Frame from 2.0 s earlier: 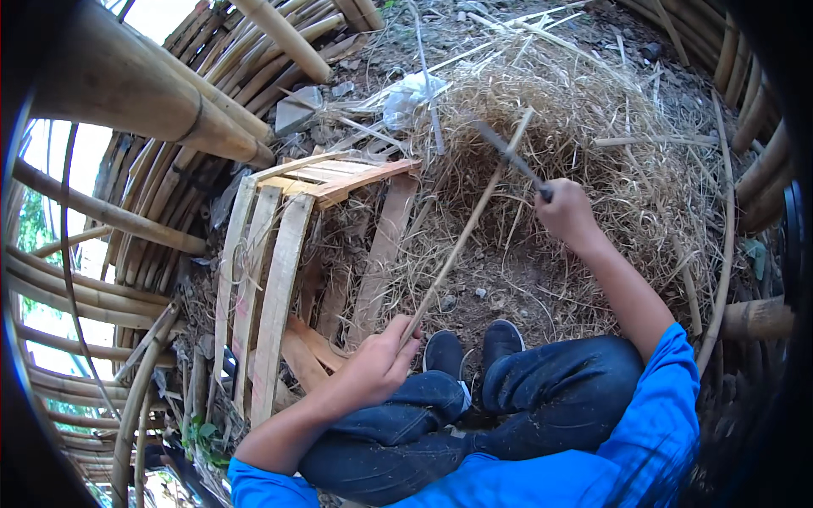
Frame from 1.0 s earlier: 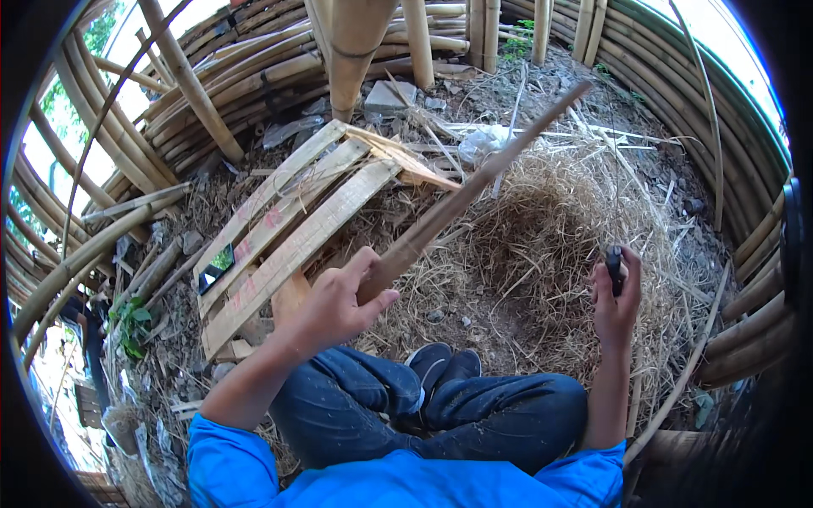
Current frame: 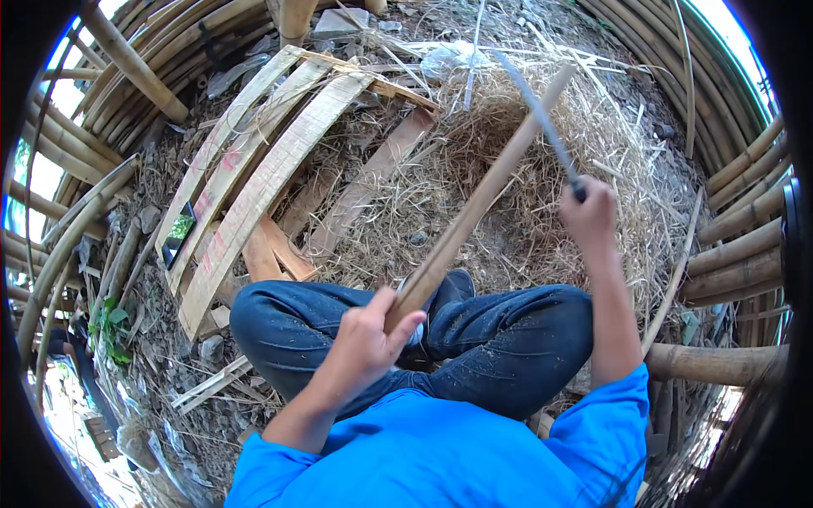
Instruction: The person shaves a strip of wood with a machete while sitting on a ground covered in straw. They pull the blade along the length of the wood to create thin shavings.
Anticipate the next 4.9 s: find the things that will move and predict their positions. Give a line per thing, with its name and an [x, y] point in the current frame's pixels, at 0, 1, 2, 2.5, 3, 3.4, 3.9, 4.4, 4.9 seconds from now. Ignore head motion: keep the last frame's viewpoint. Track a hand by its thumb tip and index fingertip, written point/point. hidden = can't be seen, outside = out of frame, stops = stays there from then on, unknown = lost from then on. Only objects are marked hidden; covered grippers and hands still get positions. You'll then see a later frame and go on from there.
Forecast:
machete with black handle: [546, 127] [544, 173] [579, 233] [403, 310] [348, 366] [365, 359] [391, 273] [397, 250] [475, 146]
long flat bamboo strip: [479, 203] [504, 228] [525, 326] [450, 312] [429, 334] [453, 329] [448, 250] [423, 239] [422, 237]
left hand: [426, 312]/[400, 310] [448, 322]/[441, 310] [447, 416]/[424, 398] [398, 430]/[376, 413] [390, 433]/[367, 433] [403, 417]/[384, 415] [402, 351]/[392, 358] [389, 323]/[387, 329] [388, 319]/[385, 329]
right hand: [568, 191]/[572, 198] [583, 228]/[586, 230] [597, 305]/[602, 300] [464, 359]/[482, 350] [412, 407]/[425, 403] [431, 395]/[447, 393] [463, 306]/[477, 301] [461, 259]/[472, 255] [503, 192]/[513, 194]

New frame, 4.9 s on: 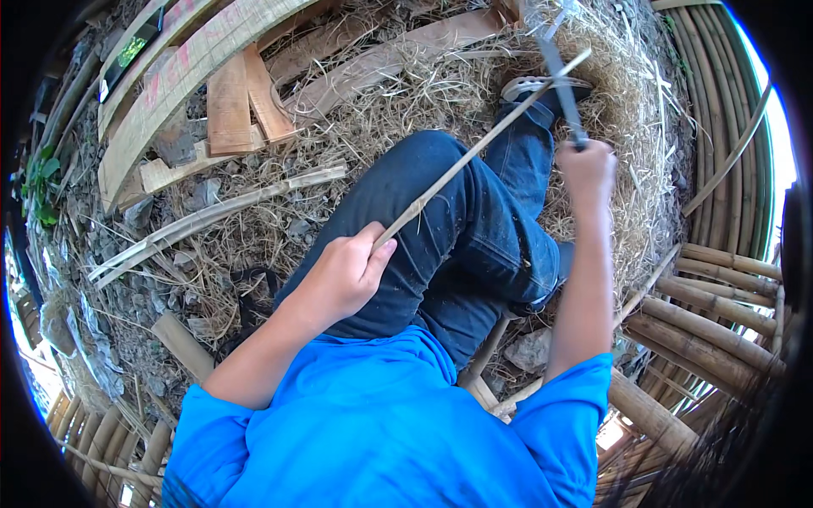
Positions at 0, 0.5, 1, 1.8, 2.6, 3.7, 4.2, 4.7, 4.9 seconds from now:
machete with black handle: [561, 84] [399, 149] [502, 66] [426, 161] [422, 97] [620, 127] [677, 240] [438, 131] [417, 128]
long flat bamboo strip: [476, 150] [470, 134] [464, 134] [456, 144] [448, 137] [474, 172] [473, 144] [479, 143] [473, 140]
left hand: [391, 236]/[379, 246] [392, 227]/[385, 248] [393, 231]/[388, 244] [388, 204]/[375, 252] [387, 195]/[374, 237] [402, 209]/[383, 249] [387, 206]/[371, 249] [392, 195]/[378, 247] [391, 197]/[376, 245]
right hand: [567, 146]/[572, 153] [491, 182]/[503, 181] [550, 136]/[560, 144] [459, 235]/[473, 241] [492, 148]/[509, 144] [636, 188]/[643, 189] [667, 255]/[669, 265] [502, 191]/[514, 191] [488, 182]/[500, 182]

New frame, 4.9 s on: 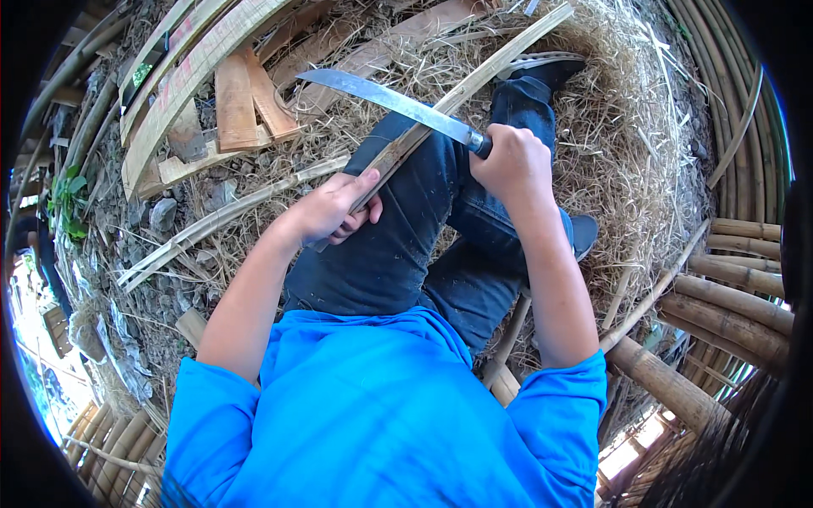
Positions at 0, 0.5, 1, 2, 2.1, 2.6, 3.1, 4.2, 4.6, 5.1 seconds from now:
machete with black handle: [400, 104] [409, 105] [519, 70] [652, 171] [628, 147] [432, 59] [380, 98] [522, 62] [442, 110] [556, 103]
long flat bamboo strip: [448, 103] [452, 106] [455, 110] [476, 94] [469, 86] [470, 79] [466, 78] [459, 119] [462, 123] [464, 129]
right hand: [477, 147]/[491, 146] [488, 131]/[501, 124] [575, 114]/[585, 112] [639, 196]/[639, 209] [613, 183]/[612, 199] [448, 121]/[465, 129] [445, 148]/[456, 152] [522, 118]/[524, 135] [486, 154]/[495, 179] [562, 131]/[548, 164]

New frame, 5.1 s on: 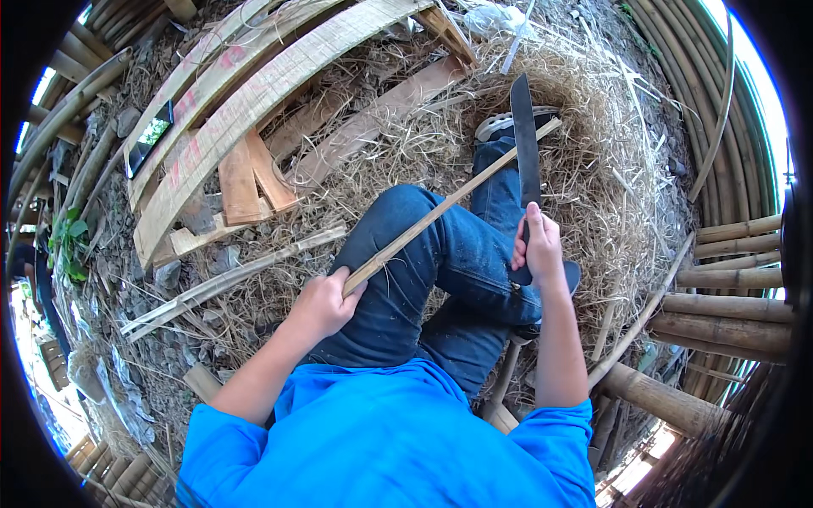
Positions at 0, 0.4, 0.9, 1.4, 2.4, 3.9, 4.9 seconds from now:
machete with black handle: [528, 171] [517, 163] [572, 151] [545, 151] [518, 172] [414, 237] [407, 251]
left hand: [364, 282]/[347, 285] [362, 281]/[345, 283] [361, 282]/[348, 276] [359, 281]/[345, 275] [363, 282]/[347, 276] [390, 293]/[347, 261] [391, 294]/[348, 269]
right hand: [535, 197]/[523, 228] [534, 190]/[529, 222] [570, 175]/[561, 204] [563, 171]/[551, 202] [519, 204]/[508, 235] [447, 271]/[444, 295] [428, 284]/[424, 311]

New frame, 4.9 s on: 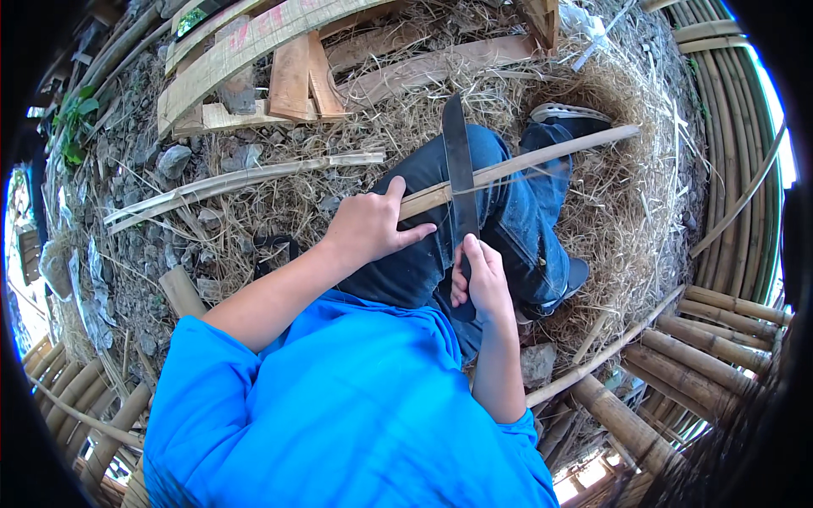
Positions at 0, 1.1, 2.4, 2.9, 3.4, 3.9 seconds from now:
machete with black handle: [462, 190] [482, 173] [463, 170] [484, 182] [488, 197] [690, 349]
long flat bamboo strip: [506, 169] [514, 167] [500, 171] [504, 179] [500, 180] [507, 186]
thin bamboo shaving: [514, 179] [514, 179] [402, 262] [409, 279] [430, 308] hidden
left hand: [432, 230]/[391, 192] [430, 227]/[391, 192] [403, 237]/[368, 214] stops
right hand: [475, 229]/[460, 257] [494, 217]/[472, 250] [432, 231]/[439, 241] [446, 233]/[447, 240] [463, 262]/[464, 265] [663, 337]/[660, 344]

